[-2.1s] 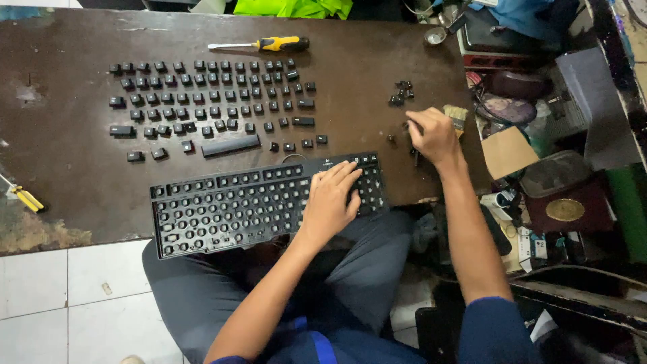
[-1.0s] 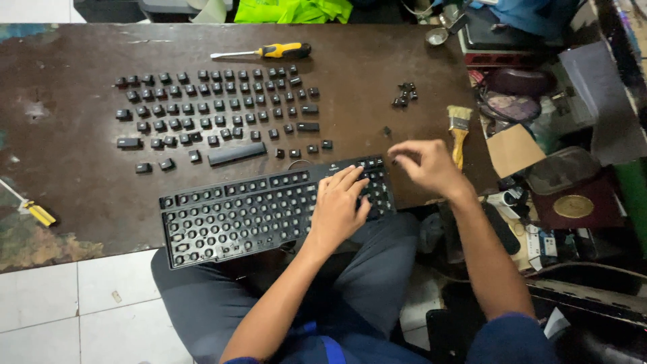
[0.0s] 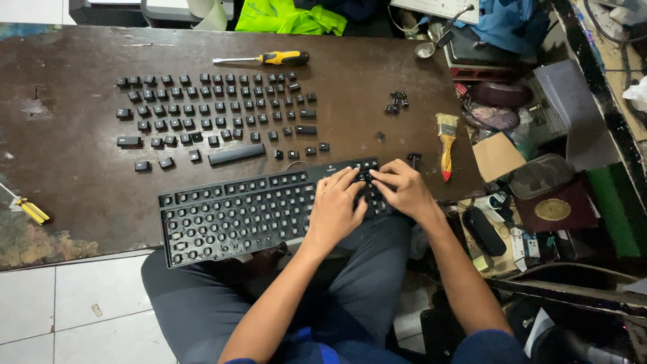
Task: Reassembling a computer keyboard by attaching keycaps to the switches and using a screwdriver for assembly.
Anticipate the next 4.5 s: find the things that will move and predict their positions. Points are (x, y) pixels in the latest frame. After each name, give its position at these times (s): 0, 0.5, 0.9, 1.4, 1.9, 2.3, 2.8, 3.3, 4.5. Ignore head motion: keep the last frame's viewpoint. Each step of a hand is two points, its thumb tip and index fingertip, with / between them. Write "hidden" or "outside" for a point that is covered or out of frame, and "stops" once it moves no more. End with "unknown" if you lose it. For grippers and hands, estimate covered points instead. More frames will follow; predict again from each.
left hand: (362, 200)/(364, 185) (363, 198)/(365, 178) (360, 194)/(358, 166) (360, 196)/(357, 168) (362, 197)/(362, 172) (361, 199)/(366, 177) (354, 199)/(356, 157) (357, 199)/(365, 166) (356, 197)/(360, 158)
right hand: (374, 182)/(371, 174) (369, 183)/(369, 172) (369, 180)/(368, 171) (368, 181)/(367, 172) (380, 184)/(369, 170) (413, 109)/(413, 94) (407, 107)/(400, 91) (401, 105)/(396, 95) (406, 115)/(404, 104)

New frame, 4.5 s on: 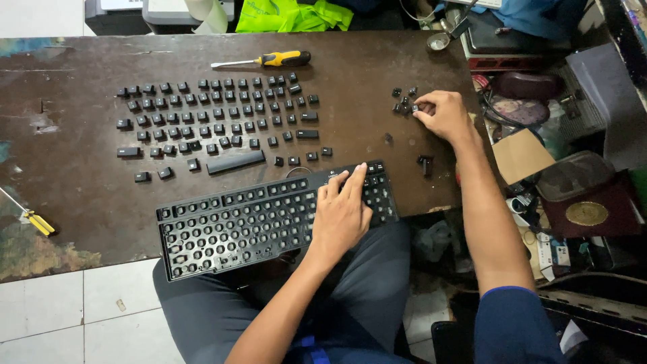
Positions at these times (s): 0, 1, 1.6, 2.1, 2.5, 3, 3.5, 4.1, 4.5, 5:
small black keycap: (416, 107) (382, 178) (378, 180) (383, 179) (381, 180) hidden hidden hidden hidden hidden
small black keycap: hidden hidden hidden hidden hidden (407, 97) (408, 97) (370, 182) (353, 187) (357, 190)
left hand: (360, 206)/(363, 166) (360, 208)/(362, 166) (361, 207)/(361, 166) (361, 205)/(360, 166) (360, 206)/(360, 165) (359, 206)/(360, 164) (362, 205)/(357, 163) (363, 192)/(356, 177) (354, 187)/(353, 185) (346, 185)/(353, 188)
right hand: (418, 114)/(415, 102) (386, 185)/(384, 175) (384, 186)/(382, 182) (385, 186)/(387, 179) (389, 195)/(383, 184) (414, 103)/(409, 92) (406, 101)/(406, 93) (375, 183)/(369, 177) (356, 200)/(352, 184) (369, 200)/(365, 191)

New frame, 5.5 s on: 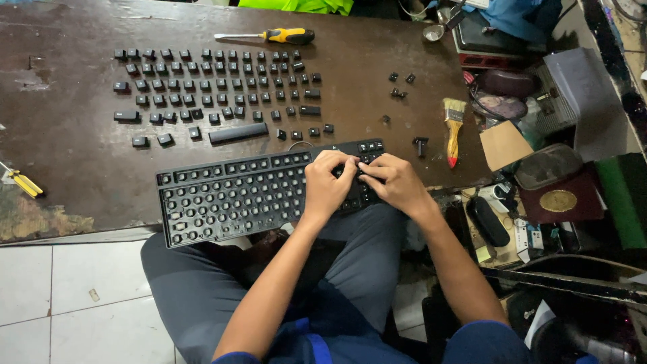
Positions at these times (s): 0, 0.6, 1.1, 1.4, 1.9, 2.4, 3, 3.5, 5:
small black keycap: (410, 78) (410, 78) (410, 78) (410, 78) (410, 81) (415, 107) (373, 166) (370, 170) hidden
left hand: (351, 159)/(357, 162) (352, 159)/(358, 162) (354, 180)/(361, 169) (358, 176)/(356, 176) (349, 169)/(359, 163) (355, 175)/(361, 163) (356, 180)/(356, 168) stops
right hand: (364, 176)/(359, 169) (365, 181)/(357, 171) (393, 174)/(376, 164) (426, 99)/(423, 85) (413, 83)/(413, 80) (412, 112)/(413, 105) (374, 169)/(374, 165) (372, 175)/(368, 170) (399, 99)/(398, 85)

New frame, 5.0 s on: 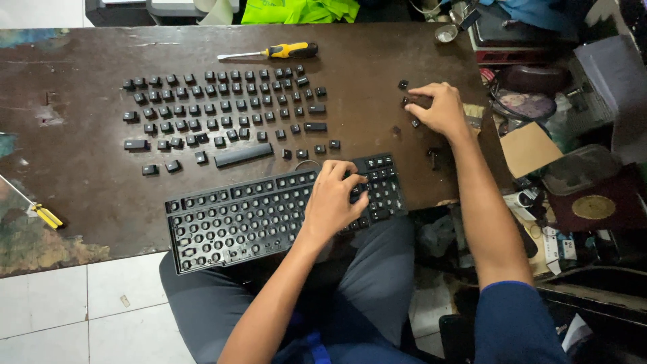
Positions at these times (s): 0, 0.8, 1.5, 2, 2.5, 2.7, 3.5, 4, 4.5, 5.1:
small black keycap: (406, 100) (374, 185) (376, 184) (374, 183) (373, 185) (378, 186) hidden hidden hidden hidden
right hand: (410, 107)/(409, 92) (379, 192)/(375, 190) (380, 188)/(378, 188) (378, 190)/(375, 188) (377, 190)/(376, 187) (379, 193)/(379, 187) (417, 129)/(412, 119) (389, 193)/(390, 183) (376, 191)/(383, 188) (377, 185)/(385, 188)

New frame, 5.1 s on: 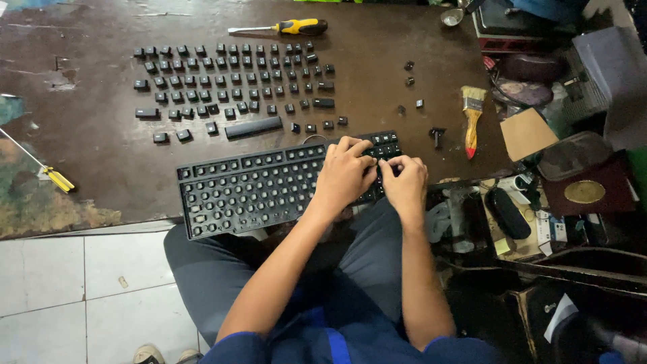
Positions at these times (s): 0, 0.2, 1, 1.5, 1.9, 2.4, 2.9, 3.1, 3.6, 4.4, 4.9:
large screwdriver with yellow and black handle: (280, 27) (280, 27) (280, 27) (280, 27) (280, 27) (280, 27) (280, 27) (280, 27) (280, 27) (280, 27) (308, 24)
paintbrush with red-tipped yellow handle: (472, 117) (472, 117) (472, 117) (472, 117) (472, 117) (472, 117) (479, 115) (507, 111) (431, 173) (466, 123) (466, 123)
right hand: (382, 163)/(390, 166) (382, 163)/(389, 166) (379, 167)/(388, 160) (381, 169)/(389, 166) (428, 139)/(428, 132) (462, 136)/(479, 122) (470, 131)/(475, 131) (487, 125)/(476, 125) (398, 165)/(401, 161) (388, 48)/(393, 22) (327, 35)/(330, 21)

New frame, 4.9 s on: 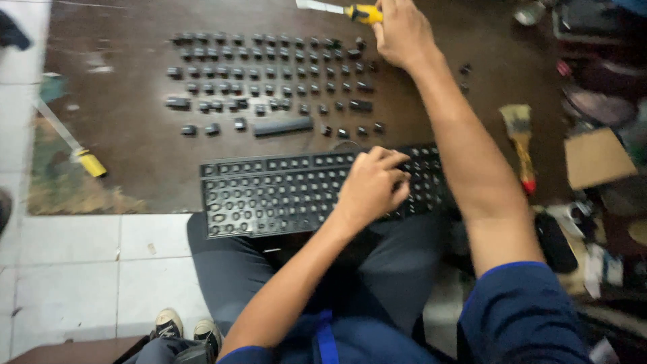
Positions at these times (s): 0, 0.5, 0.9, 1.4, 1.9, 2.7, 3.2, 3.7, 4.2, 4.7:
large screwdriver with yellow and black handle: (354, 12) (481, 203) (484, 211) (468, 220) (469, 213) (467, 179) (454, 164) (446, 152) (499, 141) (506, 82)
left hand: (407, 183)/(407, 179) (409, 183)/(414, 168) (412, 186)/(418, 178) (408, 186)/(414, 182) (409, 189)/(419, 176) (407, 188)/(416, 184) (407, 187)/(416, 172) (407, 185)/(415, 175) (409, 187)/(420, 173) (410, 185)/(429, 156)
right hand: (374, 25)/(379, 10) (494, 223)/(490, 196) (490, 229)/(488, 202) (471, 241)/(473, 219) (472, 233)/(467, 216) (458, 193)/(471, 181) (434, 182)/(456, 167) (423, 175)/(447, 162) (489, 161)/(494, 152) (504, 95)/(512, 84)

